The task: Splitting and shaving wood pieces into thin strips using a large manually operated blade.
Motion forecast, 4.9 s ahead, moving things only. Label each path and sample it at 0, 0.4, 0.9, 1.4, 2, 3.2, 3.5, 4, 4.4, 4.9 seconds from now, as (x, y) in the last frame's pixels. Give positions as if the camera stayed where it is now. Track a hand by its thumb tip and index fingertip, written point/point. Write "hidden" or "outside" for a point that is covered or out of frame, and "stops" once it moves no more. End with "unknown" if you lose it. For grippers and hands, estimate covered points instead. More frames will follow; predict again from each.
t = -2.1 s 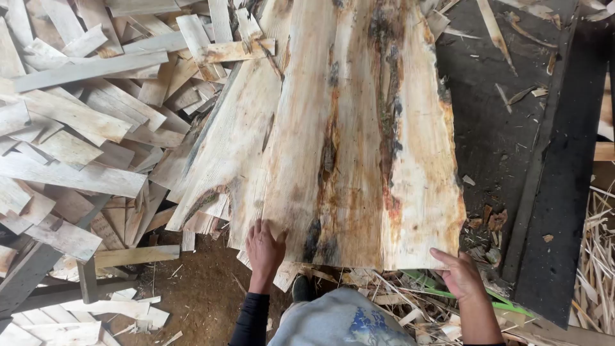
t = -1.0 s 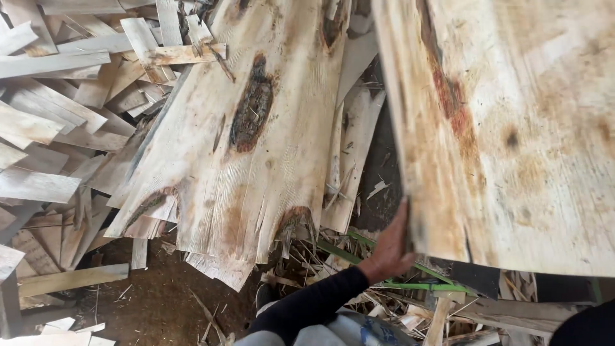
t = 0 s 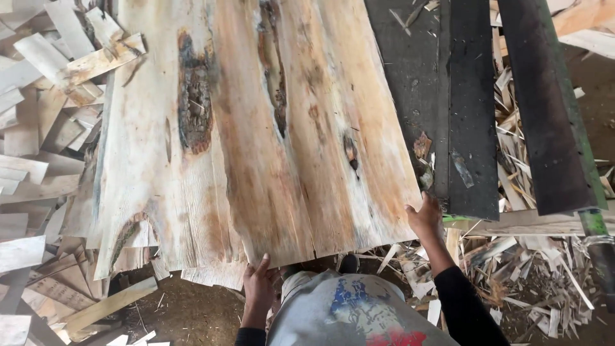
large veneer sheet with bark streaks: (307, 135) (316, 138) (314, 143) (323, 148) (318, 124) (290, 118) (295, 117) (312, 124) (308, 151) (327, 120)
long veneer strip with bark-marked edge: hidden hidden hidden hidden hidden (430, 94) (424, 120) (425, 129) (471, 151) (436, 172)
left hand: (265, 256)/(268, 253) (261, 257)/(269, 257) (269, 269)/(266, 284) (313, 198)/(303, 184) (333, 107)/(329, 92) (332, 79)/(332, 66) (347, 109)/(341, 92) (377, 167)/(358, 146) (385, 172)/(364, 145) (420, 264)/(406, 242)
right hand: (406, 205)/(425, 190) (406, 196)/(427, 193) (405, 208)/(418, 217) (410, 183)/(418, 177) (396, 120)/(403, 129) (426, 117)/(436, 125) (425, 144)/(430, 141) (424, 191)/(427, 189) (497, 199)/(505, 204) (441, 245)/(451, 234)

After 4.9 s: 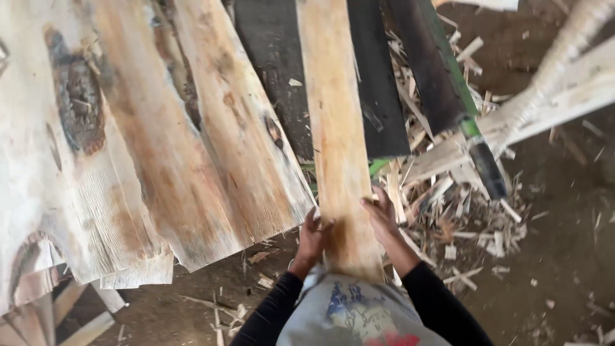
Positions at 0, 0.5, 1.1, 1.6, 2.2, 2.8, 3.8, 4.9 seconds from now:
long veneer strip with bark-marked edge: (336, 135) (323, 136) (331, 57) (341, 90) (370, 95) (365, 78) (373, 90) (385, 85)
green lever blade with black handle: (432, 67) (432, 67) (432, 67) (432, 67) (432, 67) (420, 51) (424, 49) (421, 56)
left hand: (333, 223)/(322, 207) (319, 211)/(322, 208) (339, 187)/(325, 170) (329, 212)/(314, 201) (371, 206)/(351, 184) (358, 172)/(349, 165) (374, 203)/(367, 201) (392, 179)/(373, 162)
right hand: (360, 201)/(371, 188) (357, 169)/(363, 153) (359, 135)/(369, 130) (407, 190)/(403, 187) (503, 157)/(470, 157) (461, 175)/(461, 145) (472, 168)/(471, 138) (467, 168)/(464, 145)

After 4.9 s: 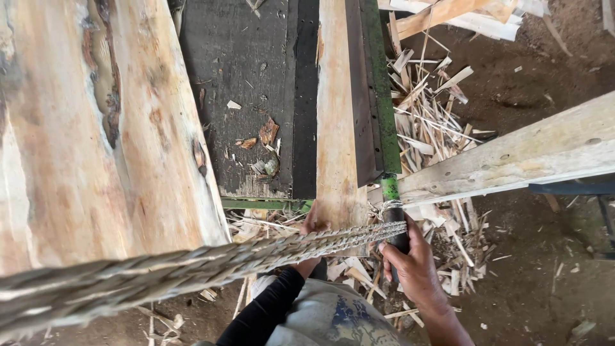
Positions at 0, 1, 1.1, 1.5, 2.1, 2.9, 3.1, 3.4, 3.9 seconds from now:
long veneer strip with bark-marked edge: (338, 120) (339, 121) (337, 126) (336, 127) (344, 102) (338, 109) (334, 111) (336, 117) (336, 125)
green lever blade with black handle: (375, 96) (370, 98) (369, 102) (368, 103) (374, 105) (374, 108) (365, 115) (370, 117) (366, 135)
left hand: (331, 225)/(318, 201) (334, 225)/(320, 204) (335, 223)/(320, 201) (331, 213)/(319, 194) (336, 171)/(326, 145) (336, 176)/(329, 150) (336, 179)/(329, 153) (332, 176)/(326, 152) (331, 173)/(327, 149)
right hand: (384, 245)/(390, 214) (375, 247)/(398, 215) (374, 247)/(389, 214) (371, 245)/(391, 212) (372, 241)/(393, 217) (372, 242)/(392, 213) (365, 245)/(387, 218) (370, 244)/(394, 215) (362, 244)/(386, 220)

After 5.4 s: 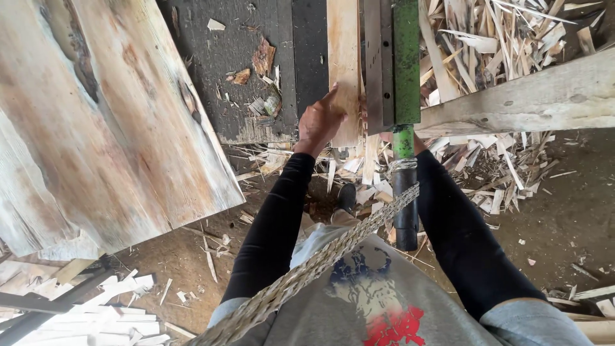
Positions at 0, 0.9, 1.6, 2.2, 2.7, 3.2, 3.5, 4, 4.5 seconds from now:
long veneer strip with bark-marked edge: (344, 62) (344, 50) (305, 39) (218, 28) (195, 22) stops
narrow plain veneer strip: hidden hidden hidden (417, 79) outside outside outside outside outside
green lever blade with black handle: (396, 62) (396, 62) (396, 62) (396, 62) (396, 62) (396, 62) (396, 62) outside outside
left hand: (346, 115)/(336, 84) (346, 113)/(344, 121) (309, 108)/(309, 109) (224, 177)/(221, 173) (281, 172)/(267, 149) (293, 118)/(308, 97) (311, 138)/(305, 119) (327, 155)/(317, 121) (321, 155)/(312, 123)
right hand: (392, 109)/(366, 103) (376, 148)/(370, 147) (375, 171)/(383, 169) (409, 148)/(418, 147) (449, 135)/(463, 136) (357, 106)/(360, 86) (456, 147)/(451, 141) (380, 225)/(397, 189) (374, 219)/(388, 185)

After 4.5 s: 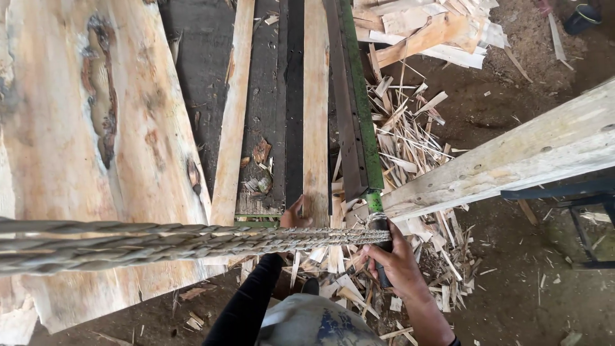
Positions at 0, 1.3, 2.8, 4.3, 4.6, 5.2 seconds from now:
long veneer strip with bark-marked edge: (232, 115) (232, 115) (232, 115) (232, 115) (232, 129) (231, 115)
narrow plain veneer strip: (315, 111) (312, 128) (311, 142) (281, 125) (274, 115) (274, 115)
green lever blade with black handle: (354, 101) (340, 121) (333, 136) (340, 113) (341, 118) (346, 104)
left hand: (308, 220)/(300, 194) (311, 214)/(302, 190) (310, 192)/(303, 176) (257, 230)/(250, 215) (249, 233)/(241, 220) (238, 217)/(222, 205)

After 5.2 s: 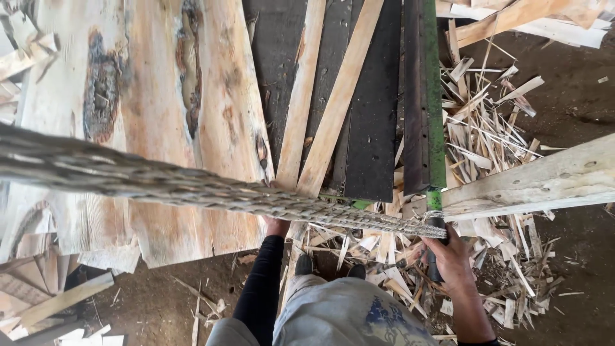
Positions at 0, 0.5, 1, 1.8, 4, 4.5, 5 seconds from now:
long veneer strip with bark-marked edge: (299, 101) (315, 96) (318, 130) (319, 103) hidden (269, 177) (114, 190)
narrow plain veneer strip: (339, 101) (339, 101) (353, 133) (339, 115) hidden (313, 147) (212, 143)
green lever blade with black handle: (424, 96) (435, 102) (410, 107) (410, 107) (410, 107) (410, 107) hidden
left hand: (292, 198)/(280, 186) (290, 189)/(284, 181) (302, 207)/(304, 205) (328, 196)/(332, 200) (268, 182)/(273, 184) (333, 210)/(329, 214) (174, 190)/(176, 183)
right hand: (424, 236)/(426, 231) (432, 241)/(430, 237) (351, 236)/(342, 223) (335, 237)/(350, 219) unknown

